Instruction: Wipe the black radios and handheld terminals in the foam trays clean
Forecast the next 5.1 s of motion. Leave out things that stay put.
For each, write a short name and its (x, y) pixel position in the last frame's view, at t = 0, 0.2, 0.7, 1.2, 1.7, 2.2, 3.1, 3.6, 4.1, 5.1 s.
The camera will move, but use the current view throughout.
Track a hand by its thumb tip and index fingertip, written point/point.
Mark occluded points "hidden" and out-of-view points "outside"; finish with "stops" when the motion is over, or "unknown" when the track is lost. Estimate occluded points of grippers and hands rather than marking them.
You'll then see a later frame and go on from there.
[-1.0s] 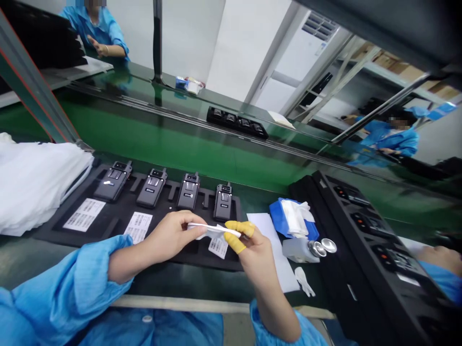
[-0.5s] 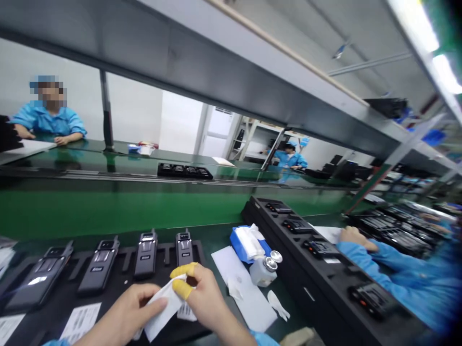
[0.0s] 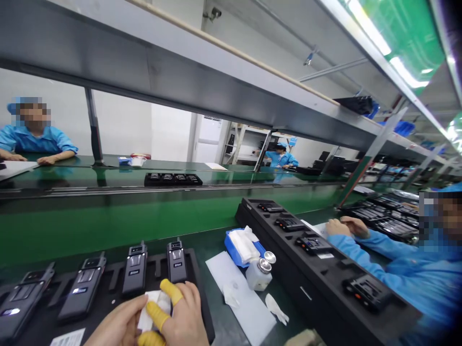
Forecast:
white cleaning wipe: (153, 308) (162, 305) (269, 262) (223, 255) (183, 249) (187, 249) (238, 262) (273, 272) (232, 264) (160, 251)
left hand: (159, 299)/(157, 297) (167, 295)/(171, 298) (166, 312)/(171, 314) (165, 333)/(177, 315) (185, 337)/(189, 297) (187, 335)/(190, 299) (184, 320)/(187, 294) (165, 320)/(171, 286) outside/(140, 313) (138, 337)/(142, 311)
right hand: (146, 325)/(151, 305) (167, 314)/(161, 307) (283, 271)/(275, 270) unknown

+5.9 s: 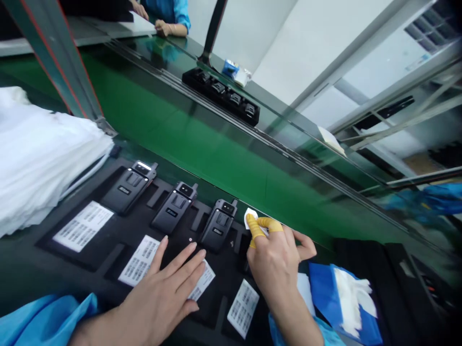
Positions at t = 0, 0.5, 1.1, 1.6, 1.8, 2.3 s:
white cleaning wipe: (250, 216) (189, 191) (201, 196) (194, 191) (203, 196) (143, 174)
left hand: (192, 291)/(207, 267) (157, 268)/(163, 244) (157, 265)/(163, 242) (156, 264)/(164, 242) (153, 268)/(161, 243) (106, 240)/(118, 217)
right hand: (263, 238)/(250, 237) (200, 206)/(191, 204) (210, 209)/(201, 215) (204, 205)/(195, 211) (213, 210)/(204, 215) (155, 183)/(149, 185)

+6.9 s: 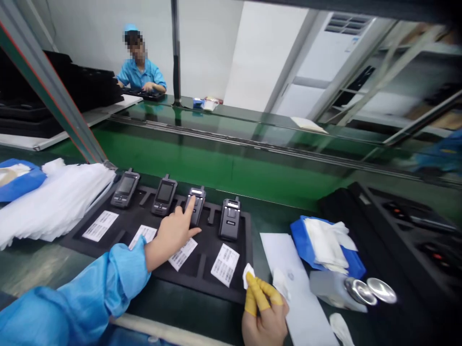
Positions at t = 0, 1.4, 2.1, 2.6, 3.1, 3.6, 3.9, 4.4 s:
white cleaning wipe: (248, 274) (316, 300) (283, 282) (336, 282) (367, 280) (234, 197) (227, 216) (231, 227)
black handheld radio: (230, 219) (232, 215) (235, 206) (230, 209) stops
left hand: (199, 229)/(191, 198) (230, 243)/(223, 212) (229, 208)/(244, 213) (223, 231)/(225, 224) (214, 238)/(217, 235) (224, 258)/(226, 239) stops
right hand: (250, 289)/(251, 276) (319, 313)/(315, 299) (298, 298)/(292, 299) (353, 315)/(340, 297) (382, 308)/(372, 306) (247, 203)/(236, 201) (239, 219)/(230, 221) (244, 226)/(234, 229)

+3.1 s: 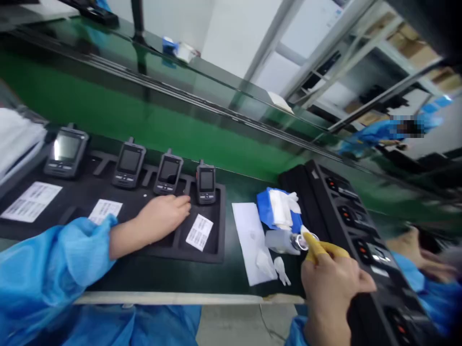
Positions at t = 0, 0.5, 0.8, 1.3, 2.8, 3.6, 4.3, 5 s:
white cleaning wipe: (305, 234) (210, 170) (202, 189) (204, 200) (203, 179) (172, 167) (154, 201) (163, 187)
left hand: (188, 212)/(190, 208) (197, 229)/(199, 211) (196, 230)/(198, 214) (194, 229)/(199, 214) (180, 232)/(181, 225) (148, 218)/(159, 206) (144, 218)/(154, 210) (144, 215)/(147, 218)
right hand: (311, 251)/(305, 250) (222, 176)/(211, 174) (213, 192)/(204, 194) (217, 198)/(207, 201) (216, 188)/(205, 186) (179, 174)/(173, 176) (164, 203)/(161, 207) (172, 190)/(166, 191)

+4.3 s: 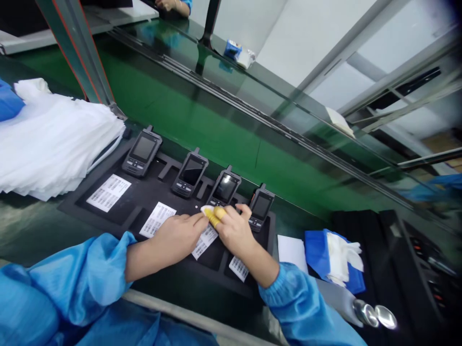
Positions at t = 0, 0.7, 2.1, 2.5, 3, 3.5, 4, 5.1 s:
white cleaning wipe: (206, 210) (219, 199) (183, 187) (176, 192) (202, 167) (197, 169) (189, 184) (179, 208)
left hand: (197, 227)/(206, 221) (198, 224)/(198, 226) (164, 218)/(167, 217) (162, 219)/(165, 219) (162, 216)/(166, 216) (163, 215)/(167, 215) (163, 217)/(168, 215) (112, 193)/(118, 197)
right hand: (217, 216)/(212, 218) (230, 205)/(220, 203) (193, 191)/(186, 191) (185, 198)/(182, 203) (211, 176)/(204, 179) (206, 182)/(197, 182) (200, 192)/(193, 194) (197, 208)/(186, 208)

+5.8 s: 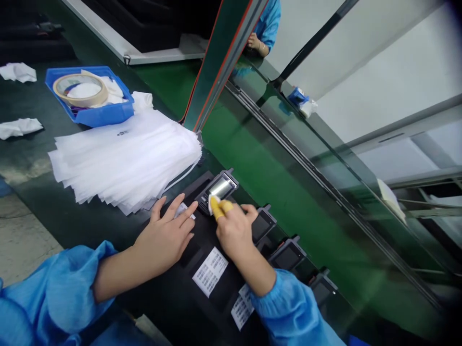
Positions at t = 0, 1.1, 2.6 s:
white cleaning wipe: (213, 202) (208, 191) (201, 197)
left hand: (191, 230)/(192, 227) (191, 232)/(192, 227) (175, 223)/(184, 224)
right hand: (224, 213)/(212, 208) (220, 197)/(211, 196) (210, 208)/(201, 205)

